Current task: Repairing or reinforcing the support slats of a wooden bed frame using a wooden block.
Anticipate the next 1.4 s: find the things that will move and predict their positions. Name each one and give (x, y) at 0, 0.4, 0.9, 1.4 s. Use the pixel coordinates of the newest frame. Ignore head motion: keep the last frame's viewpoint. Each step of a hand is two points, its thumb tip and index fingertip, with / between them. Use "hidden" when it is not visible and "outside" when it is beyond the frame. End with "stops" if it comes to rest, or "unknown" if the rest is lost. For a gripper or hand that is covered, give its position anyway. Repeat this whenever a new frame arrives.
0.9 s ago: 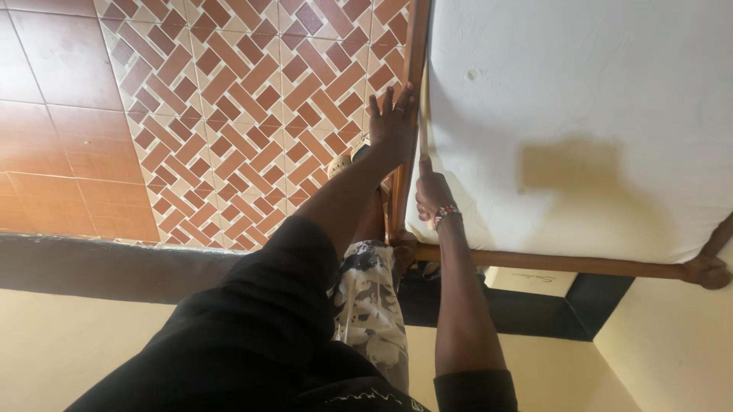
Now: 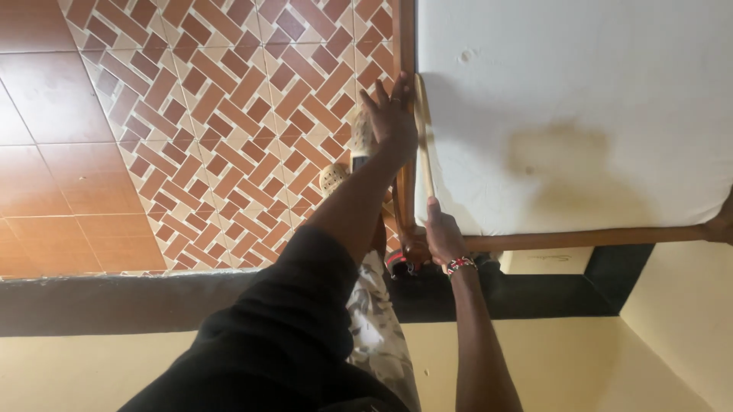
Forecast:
light wooden stick: (425, 154) (427, 128) (422, 138) (418, 152)
left hand: (408, 129)/(407, 80) (410, 112)/(411, 57) (402, 105)/(413, 58) (399, 87)/(406, 45)
right hand: (433, 191)/(431, 229) (437, 168)/(435, 208) (434, 172)/(433, 208) (423, 186)/(414, 219)

